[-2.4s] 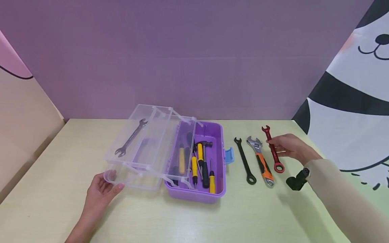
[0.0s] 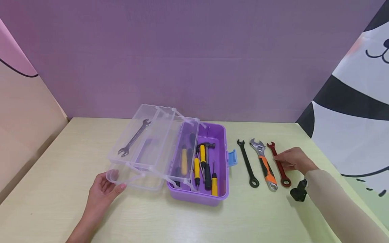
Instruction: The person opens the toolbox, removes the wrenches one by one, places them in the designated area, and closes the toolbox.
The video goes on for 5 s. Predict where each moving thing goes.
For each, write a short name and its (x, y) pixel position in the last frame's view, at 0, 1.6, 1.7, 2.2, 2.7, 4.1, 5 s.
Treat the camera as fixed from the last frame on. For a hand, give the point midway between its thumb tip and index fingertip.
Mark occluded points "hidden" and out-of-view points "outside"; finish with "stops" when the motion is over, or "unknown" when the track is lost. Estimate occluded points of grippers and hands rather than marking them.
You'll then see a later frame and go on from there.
right hand: (280, 157) (282, 158) (282, 156) (274, 145) (268, 135) (231, 125) (204, 124)

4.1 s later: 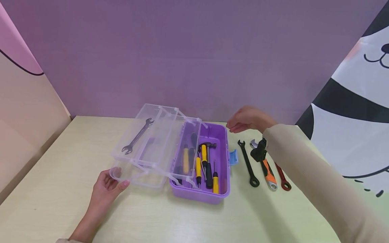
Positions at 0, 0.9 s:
right hand: (233, 125) (206, 124)

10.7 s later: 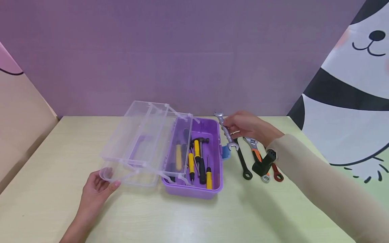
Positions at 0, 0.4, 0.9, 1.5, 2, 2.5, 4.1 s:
silver open-ended wrench: (226, 131) (231, 133) (238, 138) (250, 143) (261, 148) (272, 153) (284, 161)
right hand: (228, 125) (233, 129) (239, 133) (249, 137) (261, 142) (271, 145) (286, 157)

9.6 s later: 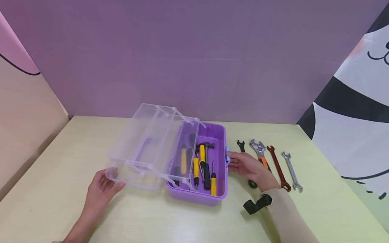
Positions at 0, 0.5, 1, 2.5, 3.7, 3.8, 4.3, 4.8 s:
clear toolbox lid with folding trays: (145, 146) (146, 144) (147, 142) (160, 135) (181, 134) (182, 133) (186, 134) (188, 137)
left hand: (129, 173) (128, 166) (128, 162) (159, 151) (190, 158) (191, 158) (196, 160) (204, 158)

